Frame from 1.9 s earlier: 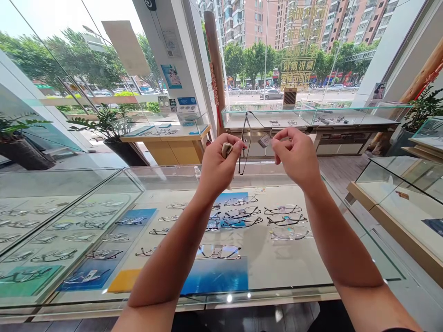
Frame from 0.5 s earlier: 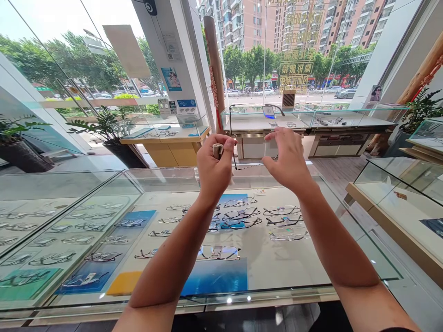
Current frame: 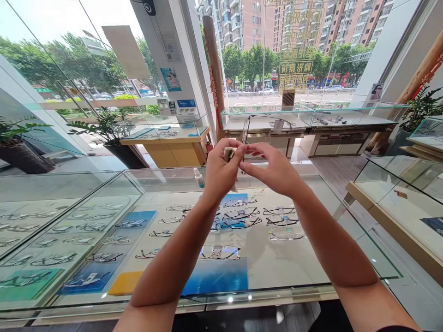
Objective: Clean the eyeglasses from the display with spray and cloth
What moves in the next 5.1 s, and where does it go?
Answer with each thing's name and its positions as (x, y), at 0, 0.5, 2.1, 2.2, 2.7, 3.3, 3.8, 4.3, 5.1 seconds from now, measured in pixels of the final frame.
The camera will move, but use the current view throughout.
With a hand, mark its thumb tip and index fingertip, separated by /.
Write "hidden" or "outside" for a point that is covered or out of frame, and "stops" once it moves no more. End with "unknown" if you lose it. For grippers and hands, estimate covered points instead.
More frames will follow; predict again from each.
thin metal-framed eyeglasses: (248, 141) (252, 144) (262, 141) (261, 141) (262, 141) (253, 147) (244, 158) (251, 145) (256, 145)
beige cleaning cloth: (230, 155) (234, 173) (234, 185) stops
small spray bottle: (199, 178) (199, 178) (202, 180) (203, 177) (209, 151) (210, 153) (227, 158) (234, 161) (219, 161)
left hand: (246, 145)/(242, 152) (247, 145)/(248, 150) (209, 183)/(203, 173) unknown
right hand: (240, 163)/(241, 151) (245, 155)/(241, 153) (255, 153)/(251, 150) (255, 153)/(250, 150) (255, 150)/(251, 149) (253, 155)/(245, 159) (245, 164)/(237, 169) (251, 149)/(243, 152) (257, 145)/(248, 148)

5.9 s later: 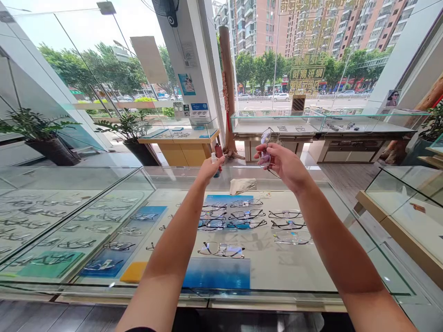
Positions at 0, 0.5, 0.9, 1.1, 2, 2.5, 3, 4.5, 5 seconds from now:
beige cleaning cloth: (242, 185) (242, 185) (242, 185) (242, 185) (242, 185) (242, 185) (242, 185) (244, 185) (235, 175)
small spray bottle: (215, 165) hidden hidden hidden hidden hidden (216, 179) (211, 180) (211, 180)
left hand: (225, 156)/(221, 164) (234, 138)/(238, 150) (233, 136)/(232, 148) (231, 135)/(232, 148) (227, 133)/(232, 148) (230, 137)/(232, 150) (217, 175)/(214, 173) (240, 186)/(233, 189) (232, 162)/(228, 159)

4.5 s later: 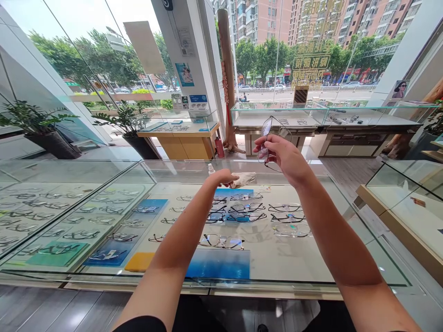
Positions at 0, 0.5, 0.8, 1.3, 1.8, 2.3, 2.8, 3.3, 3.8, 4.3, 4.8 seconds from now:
beige cleaning cloth: (244, 179) (233, 168) (230, 163) (239, 169) (236, 168) (241, 173) (246, 169) (248, 168) stops
left hand: (240, 179)/(232, 183) (231, 155)/(227, 152) (234, 146)/(227, 141) (249, 148)/(240, 140) (248, 146)/(239, 140) (254, 147)/(244, 142) (266, 148)/(258, 157) (271, 152)/(265, 158) (270, 153)/(264, 161) (271, 159)/(269, 158) (272, 163)/(268, 152)
right hand: (263, 142)/(255, 145) (262, 144)/(255, 147) (260, 146)/(252, 150) (260, 145)/(252, 148) (253, 145)/(247, 145) (252, 144)/(244, 139) (260, 139)/(248, 135) (263, 136)/(247, 133) (266, 137)/(250, 134) (267, 135)/(256, 130) (265, 136)/(254, 133)

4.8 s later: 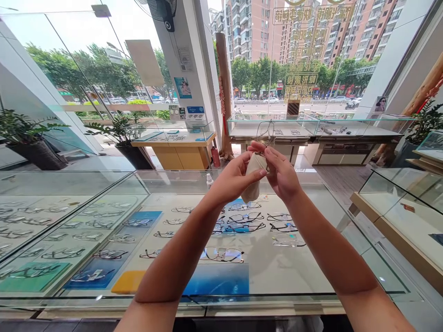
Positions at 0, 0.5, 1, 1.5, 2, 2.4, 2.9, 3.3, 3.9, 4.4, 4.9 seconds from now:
thin metal-framed eyeglasses: (264, 145) (263, 145) (260, 145) (264, 148) (264, 147) (261, 146) (247, 142) (263, 148) (258, 158) (252, 167) (259, 165)
beige cleaning cloth: (254, 175) (258, 171) (257, 168) (261, 177) (261, 174) (259, 169) (249, 167) (256, 177) (241, 167) (245, 170) (247, 173)
left hand: (271, 172)/(267, 162) (272, 169)/(266, 169) (270, 158)/(261, 172) (266, 157)/(259, 175) (274, 175)/(265, 176) (272, 163)/(265, 170) (256, 151)/(252, 166) (260, 154)/(259, 177) (232, 137)/(242, 149) (242, 144)/(249, 159) (253, 160)/(252, 157)
right hand: (264, 147)/(254, 145) (264, 148)/(251, 145) (269, 145)/(245, 147) (265, 147)/(249, 153) (265, 147)/(255, 155) (263, 147)/(249, 153) (254, 156)/(240, 145) (261, 150)/(252, 154) (257, 158)/(254, 162) (252, 164)/(249, 170) (254, 166)/(254, 175)

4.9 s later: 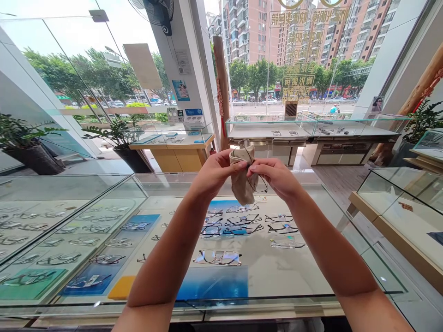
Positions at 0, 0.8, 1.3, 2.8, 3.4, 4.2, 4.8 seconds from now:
thin metal-framed eyeglasses: (254, 167) (255, 165) (257, 163) (254, 167) (252, 168) (256, 158) (263, 164)
beige cleaning cloth: (243, 175) (247, 175) (249, 171) (241, 174) (240, 174) (237, 164) (230, 164)
left hand: (248, 162)/(248, 159) (244, 150)/(245, 160) (246, 151)/(249, 157) (253, 159)/(247, 158) (251, 158)/(246, 159) (228, 140)/(235, 151) (263, 176)/(247, 145)
right hand: (249, 168)/(249, 177) (252, 166)/(253, 176) (253, 160)/(253, 170) (250, 167)/(249, 178) (247, 170)/(248, 180) (257, 158)/(256, 167) (266, 163)/(269, 175)

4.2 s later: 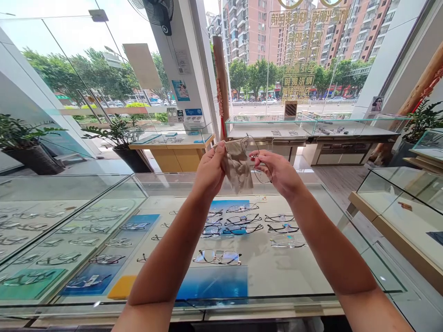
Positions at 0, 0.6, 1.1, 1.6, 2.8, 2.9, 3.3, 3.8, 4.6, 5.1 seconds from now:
thin metal-framed eyeglasses: (255, 159) (263, 165) (261, 160) (237, 138) (249, 138) stops
beige cleaning cloth: (237, 164) (229, 164) (226, 165) (204, 159) (212, 159) (212, 159) (213, 159) (213, 159) (212, 156) (212, 155)
left hand: (227, 140)/(235, 151) (262, 176)/(247, 145) (258, 171)/(240, 143) (228, 149)/(205, 127) (232, 146)/(222, 134) (232, 147)/(223, 134) (232, 147)/(225, 135) (234, 148)/(226, 135) (234, 147)/(227, 137) (235, 147)/(227, 139)
right hand: (256, 158)/(255, 167) (265, 163)/(269, 175) (266, 157)/(264, 163) (260, 157)/(267, 131) (268, 148)/(274, 130) stops

